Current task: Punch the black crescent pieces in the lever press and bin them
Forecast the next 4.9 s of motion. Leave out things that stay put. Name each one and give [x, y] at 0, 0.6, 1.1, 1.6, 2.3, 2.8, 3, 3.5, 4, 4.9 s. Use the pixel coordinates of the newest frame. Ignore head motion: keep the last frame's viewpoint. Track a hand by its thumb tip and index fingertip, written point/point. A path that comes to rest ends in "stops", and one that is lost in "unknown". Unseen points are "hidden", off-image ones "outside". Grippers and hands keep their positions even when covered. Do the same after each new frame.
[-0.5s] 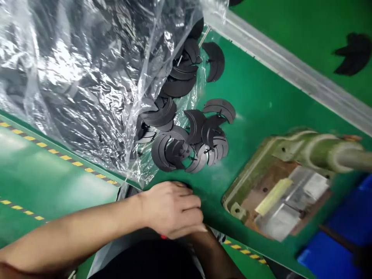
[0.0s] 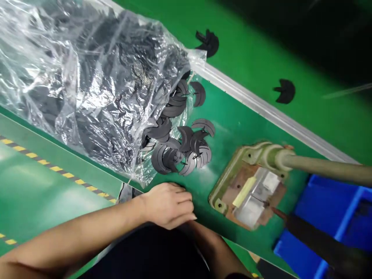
tape-wrapped press lever: [328, 167] [328, 167] [328, 167] [328, 167] [328, 167] [328, 167] [328, 167] [328, 167] [328, 167] outside
thin black plastic strip: hidden hidden hidden hidden [189, 200] [187, 203] [189, 211] [209, 254] [259, 207] [261, 212]
left hand: [193, 219]/[185, 211] [185, 204]/[192, 200] [188, 198]/[194, 190] [188, 195]/[191, 186] [187, 197]/[197, 184] [185, 198]/[199, 191] [186, 213]/[200, 205] [202, 258]/[208, 231] [255, 207]/[255, 202] [247, 209]/[257, 207]

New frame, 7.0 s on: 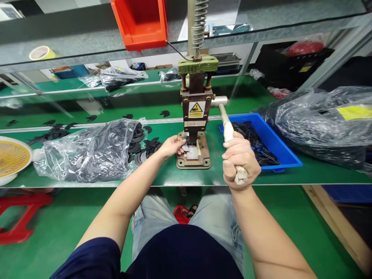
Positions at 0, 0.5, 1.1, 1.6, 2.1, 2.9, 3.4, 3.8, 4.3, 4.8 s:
tape-wrapped press lever: [230, 136] [229, 134] [228, 133] [230, 131] [228, 133] [227, 132] [225, 132] [228, 128] [265, 74] [265, 74]
thin black plastic strip: hidden hidden hidden hidden hidden hidden hidden hidden [189, 160] [192, 170]
black crescent piece: [185, 147] [188, 146] [190, 143] [190, 143] [190, 143] [190, 143] [190, 143] [190, 143] [188, 156] [190, 168]
black crescent piece: hidden hidden hidden [156, 124] [175, 137] [180, 145] [180, 144] [182, 146] [162, 164] [152, 181]
left hand: [188, 140]/[183, 143] [192, 142]/[188, 143] [165, 132]/[167, 131] [160, 131]/[157, 125] [178, 138]/[173, 139] [187, 142]/[182, 143] [188, 142]/[181, 144] [188, 142]/[182, 145] [179, 155]/[171, 160] [182, 167]/[173, 171]
right hand: [223, 160]/[226, 164] [224, 159]/[227, 164] [224, 156]/[227, 162] [225, 158]/[227, 163] [223, 158]/[227, 162] [222, 158]/[227, 162] [224, 158]/[227, 163] [229, 148]/[235, 141] [188, 163]/[191, 154] [183, 171]/[186, 167]

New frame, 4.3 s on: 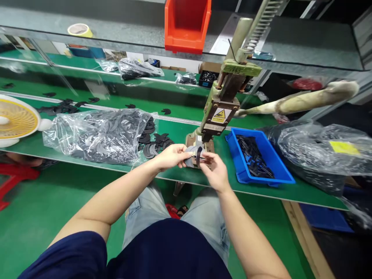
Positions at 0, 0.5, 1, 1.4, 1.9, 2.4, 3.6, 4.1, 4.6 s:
thin black plastic strip: [204, 159] [204, 168] [207, 173] [208, 171] [210, 173] hidden hidden hidden hidden
black crescent piece: [199, 156] [200, 167] [205, 170] [205, 168] [207, 173] [199, 170] [187, 109] stops
black crescent piece: [190, 156] [189, 166] [189, 170] [191, 166] [191, 170] [194, 173] [187, 109] stops
left hand: [197, 153]/[186, 156] [200, 164]/[189, 166] [202, 168]/[190, 169] [202, 166]/[191, 168] [205, 167]/[193, 168] [199, 166]/[192, 171] [187, 110]/[188, 111] [168, 211]/[198, 209] [190, 272]/outside
right hand: [203, 162]/[206, 154] [196, 168]/[198, 165] [197, 171]/[200, 169] [198, 169]/[200, 167] [202, 172]/[203, 169] [200, 177]/[199, 172] [223, 170]/[223, 167] [221, 170]/[217, 169] unknown

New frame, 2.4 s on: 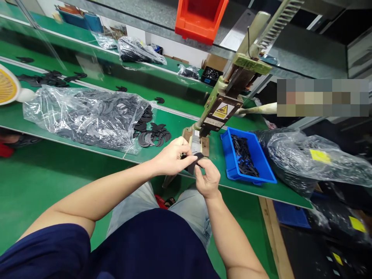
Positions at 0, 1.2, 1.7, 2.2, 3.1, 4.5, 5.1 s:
tape-wrapped press lever: [279, 107] [279, 107] [279, 107] [279, 107] [279, 107] [279, 107] [304, 105]
black crescent piece: [196, 161] [189, 101] stops
black crescent piece: [193, 163] [189, 101] stops
thin black plastic strip: hidden hidden hidden hidden [252, 157] [201, 168] [198, 140]
left hand: [196, 158]/[188, 161] [188, 103]/[188, 104] [168, 193]/[201, 192] [189, 247]/[247, 255] [202, 168]/[202, 169] [198, 172]/[201, 168] [194, 140]/[196, 141]
right hand: [195, 168]/[195, 164] [216, 165]/[216, 163] [214, 164]/[210, 163] unknown

